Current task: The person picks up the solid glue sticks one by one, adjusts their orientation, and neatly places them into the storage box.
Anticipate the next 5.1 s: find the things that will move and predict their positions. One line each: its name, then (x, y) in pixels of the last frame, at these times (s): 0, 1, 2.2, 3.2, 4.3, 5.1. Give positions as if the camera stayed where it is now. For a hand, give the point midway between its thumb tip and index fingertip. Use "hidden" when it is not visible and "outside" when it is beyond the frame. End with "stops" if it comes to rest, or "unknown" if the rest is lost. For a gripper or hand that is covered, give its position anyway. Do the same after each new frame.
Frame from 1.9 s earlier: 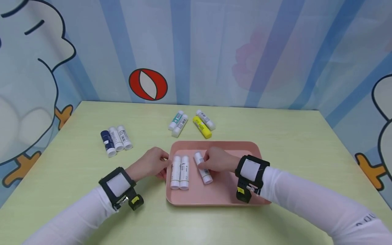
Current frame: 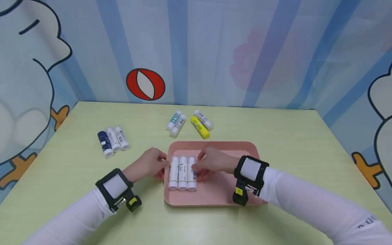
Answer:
left hand: (172, 159) (172, 160) (172, 159) (148, 142) (107, 132) (104, 139)
right hand: (195, 161) (246, 144) (251, 164) stops

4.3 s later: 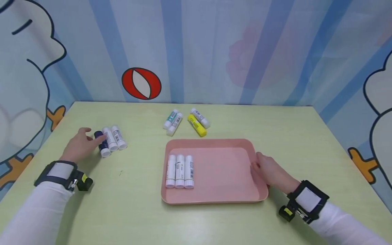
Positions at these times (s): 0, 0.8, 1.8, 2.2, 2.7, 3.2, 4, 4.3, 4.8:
navy blue glue stick: (102, 144) (95, 141) (107, 128) (136, 130) (168, 145) (191, 153) (203, 169) (202, 171) (198, 173)
left hand: (103, 132) (101, 139) (114, 127) (142, 127) (172, 133) (195, 143) (209, 156) (207, 155) (201, 155)

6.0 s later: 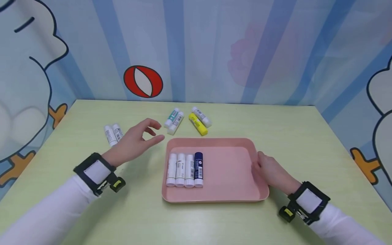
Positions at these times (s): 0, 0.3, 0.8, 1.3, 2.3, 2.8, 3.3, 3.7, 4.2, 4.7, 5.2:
white glue stick: (110, 135) (110, 135) (110, 135) (110, 135) (106, 139) (99, 139) (101, 124) (130, 122) (163, 135) (186, 148) (199, 161)
left hand: (164, 132) (144, 124) (120, 118) (113, 127) (112, 137) (107, 134) (105, 117) (132, 113) (164, 125) (188, 136) (203, 148)

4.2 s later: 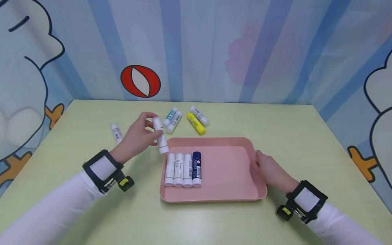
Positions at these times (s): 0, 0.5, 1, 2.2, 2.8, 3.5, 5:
white glue stick: (160, 135) (184, 148) (197, 161) (207, 169) stops
left hand: (162, 125) (186, 136) (201, 148) (208, 158) (206, 157) (202, 149) (124, 114)

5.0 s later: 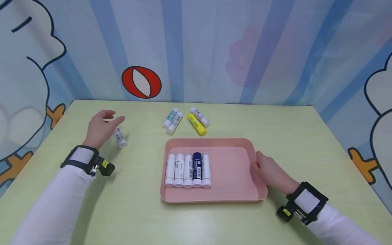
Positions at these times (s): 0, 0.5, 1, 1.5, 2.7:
white glue stick: (119, 137) (119, 137) (119, 136) (118, 136) (144, 122)
left hand: (125, 115) (122, 124) (123, 131) (123, 132) (144, 113)

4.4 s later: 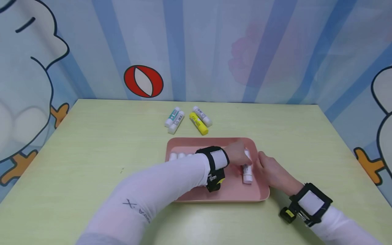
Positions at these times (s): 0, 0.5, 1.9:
left hand: (243, 155) (244, 157) (186, 102)

